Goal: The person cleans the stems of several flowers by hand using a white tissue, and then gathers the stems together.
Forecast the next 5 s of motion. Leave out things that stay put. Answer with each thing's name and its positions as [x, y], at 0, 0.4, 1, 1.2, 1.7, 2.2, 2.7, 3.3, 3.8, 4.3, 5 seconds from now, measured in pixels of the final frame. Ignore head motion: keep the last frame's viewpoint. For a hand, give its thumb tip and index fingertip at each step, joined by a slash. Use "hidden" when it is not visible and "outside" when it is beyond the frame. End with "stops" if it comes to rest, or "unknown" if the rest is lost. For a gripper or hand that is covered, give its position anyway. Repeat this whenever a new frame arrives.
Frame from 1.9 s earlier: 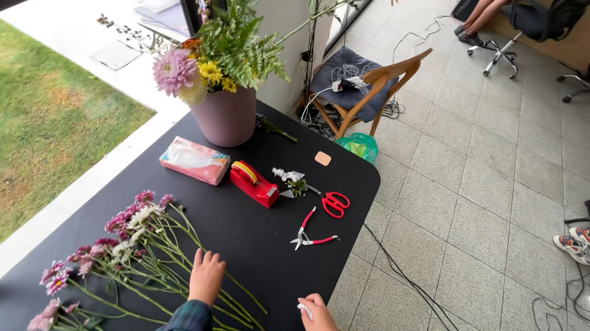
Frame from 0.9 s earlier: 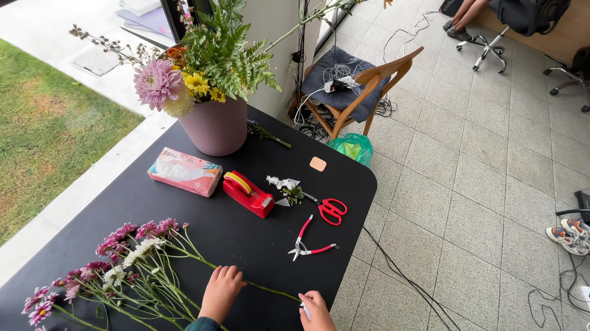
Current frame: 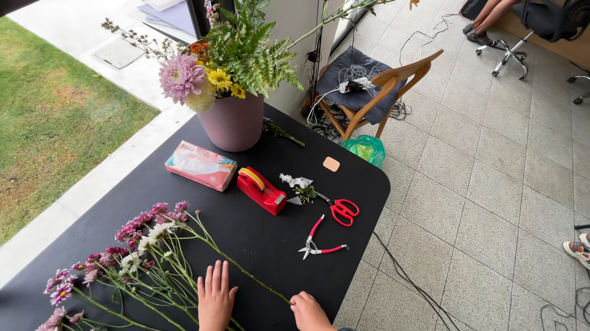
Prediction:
magenta chrysanthemum stem: [215, 248] [210, 243] [219, 221] [215, 229] [210, 264] [227, 239] [206, 313] outside outside outside outside
crumpled white tissue: hidden hidden hidden hidden hidden [315, 301] [314, 282] [304, 274] [296, 277] [279, 312] [280, 315]
left hand: [237, 287]/[225, 262] [230, 291]/[216, 270] [227, 291]/[210, 271] [225, 287]/[207, 268] [202, 275]/[217, 258] [229, 240]/[229, 242] [207, 313]/[210, 307] outside outside outside outside
right hand: [292, 306]/[291, 306] [286, 305]/[285, 306] [278, 293]/[276, 293] [280, 294]/[279, 293] [306, 291]/[302, 288] [307, 298]/[306, 291] [307, 278]/[307, 274] [309, 276]/[302, 258] [298, 283]/[295, 271] [286, 324]/[272, 321] [289, 320]/[278, 320]

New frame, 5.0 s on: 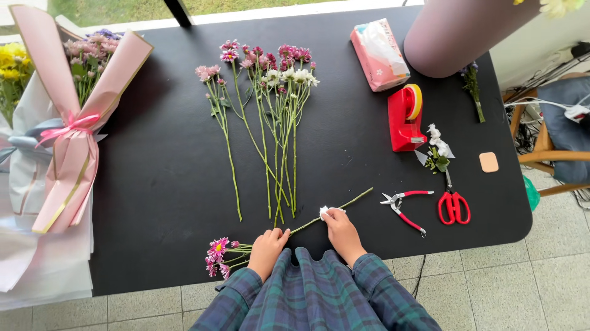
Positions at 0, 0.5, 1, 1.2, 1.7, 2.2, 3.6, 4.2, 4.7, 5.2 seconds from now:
magenta chrysanthemum stem: [284, 235] [284, 236] [281, 232] [281, 231] [281, 230] [280, 231] [285, 227] [283, 227] [283, 227] [283, 221]
crumpled white tissue: [326, 212] [343, 203] [357, 194] [357, 192] [344, 198] [364, 188] [328, 207] [331, 204] [354, 192] [325, 203]
left hand: [280, 245]/[289, 230] [281, 244]/[288, 229] [282, 234]/[284, 228] [282, 237]/[284, 228] [280, 236]/[283, 228] [276, 236]/[283, 229] [282, 230]/[288, 226] [281, 231]/[283, 229] [280, 230]/[282, 227] [281, 225]/[283, 222]
right hand: [329, 222]/[322, 214] [345, 209]/[342, 203] [358, 201]/[356, 197] [358, 199]/[356, 194] [346, 206]/[343, 201] [365, 194]/[362, 188] [328, 216]/[324, 209] [334, 213]/[328, 205] [356, 200]/[352, 193] [328, 212]/[323, 206]

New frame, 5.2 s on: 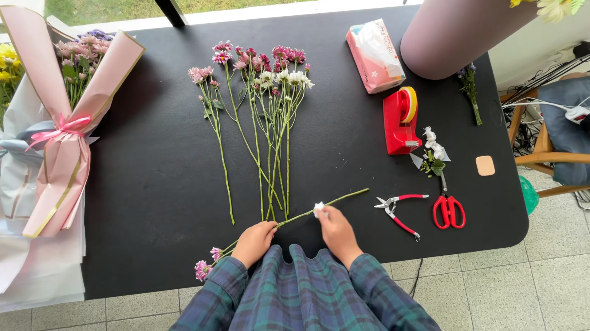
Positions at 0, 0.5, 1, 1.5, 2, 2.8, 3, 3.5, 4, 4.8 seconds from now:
magenta chrysanthemum stem: [277, 225] [277, 225] [282, 224] [285, 220] [286, 221] [285, 216] [284, 215] [278, 207] stops
crumpled white tissue: [319, 209] [335, 206] [360, 207] stops
left hand: [275, 230]/[277, 226] [274, 231]/[277, 225] [277, 228]/[282, 224] [293, 224]/[291, 224] [293, 227]/[291, 228] [285, 223]/[289, 223] [285, 223]/[288, 223] [284, 214]/[286, 213] [278, 214]/[283, 211] [275, 205]/[262, 214]
right hand: [322, 217]/[317, 210] [339, 216]/[334, 207] [330, 214]/[329, 201] [296, 228]/[293, 224] [297, 226]/[294, 224] [294, 222]/[293, 225] [293, 222]/[293, 225] [294, 215]/[290, 214] [294, 210]/[290, 209] [289, 219]/[286, 212]

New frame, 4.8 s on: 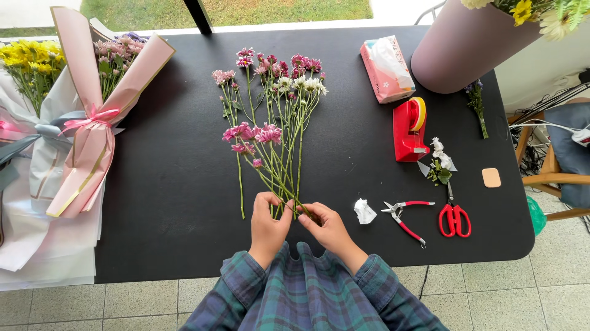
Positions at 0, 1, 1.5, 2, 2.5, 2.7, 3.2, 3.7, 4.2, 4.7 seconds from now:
magenta chrysanthemum stem: [290, 203] [292, 204] [289, 200] [281, 201] [271, 197] [269, 195] [270, 193] [268, 194] [270, 195] [279, 197]
piece of clear tape: hidden hidden hidden hidden hidden hidden [420, 156] [411, 163] [407, 166] [381, 162]
left hand: [288, 202]/[274, 209] [306, 218]/[306, 211] [299, 205]/[300, 200] [292, 203]/[294, 199] [281, 199]/[284, 195] [281, 197]/[283, 194] [281, 196]/[284, 192] [280, 197]/[283, 192] [285, 197]/[285, 192] [293, 200]/[294, 195]
right hand: [300, 216]/[297, 210] [305, 218]/[299, 224] [317, 216]/[309, 208] [347, 186]/[345, 179] [422, 147]/[422, 148] [419, 143]/[422, 147] [427, 155]/[430, 159] [408, 164]/[407, 167] [406, 167]/[405, 171] [387, 166]/[383, 165]

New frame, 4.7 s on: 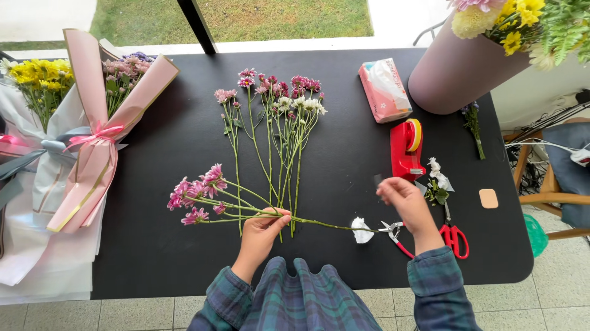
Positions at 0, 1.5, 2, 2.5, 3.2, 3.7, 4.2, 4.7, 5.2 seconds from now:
magenta chrysanthemum stem: [277, 215] [291, 227] [295, 232] [300, 234] [300, 229] [294, 219] [294, 221] [295, 224] [291, 220]
piece of clear tape: [378, 181] hidden hidden hidden hidden [308, 222] [310, 225] [311, 223] [305, 218]
left hand: [290, 219]/[291, 214] [309, 241]/[310, 237] [311, 246]/[314, 244] [317, 250]/[319, 248] [314, 244]/[315, 238] [307, 223]/[307, 218] [308, 226]/[307, 224] [308, 228]/[307, 222] [298, 222]/[300, 220]
right hand: [384, 185]/[380, 184] [309, 245]/[318, 237] [308, 253]/[318, 245] [317, 248]/[315, 246] [311, 234]/[304, 212] [311, 238]/[318, 226] [307, 232]/[316, 224] [311, 232]/[316, 221] [295, 258]/[305, 234]

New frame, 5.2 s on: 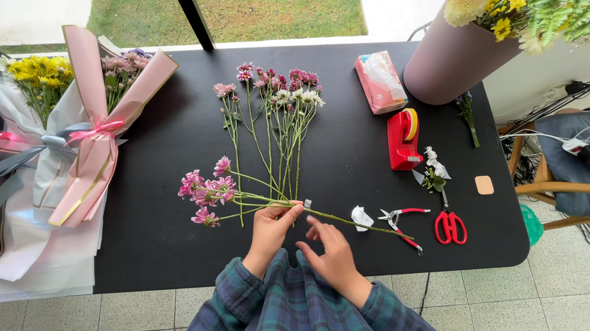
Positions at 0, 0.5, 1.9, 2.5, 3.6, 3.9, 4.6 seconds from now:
left hand: [301, 208]/[303, 206] [309, 209]/[309, 204] [313, 210]/[315, 206] [312, 208]/[315, 208] [314, 226]/[318, 217] [318, 225]/[320, 214] [314, 220]/[318, 221]
right hand: [299, 243]/[308, 220] [308, 213]/[314, 197] [319, 214]/[310, 214] [331, 208]/[321, 204] [312, 232]/[315, 233] [316, 230]/[322, 233] [311, 234]/[313, 221]

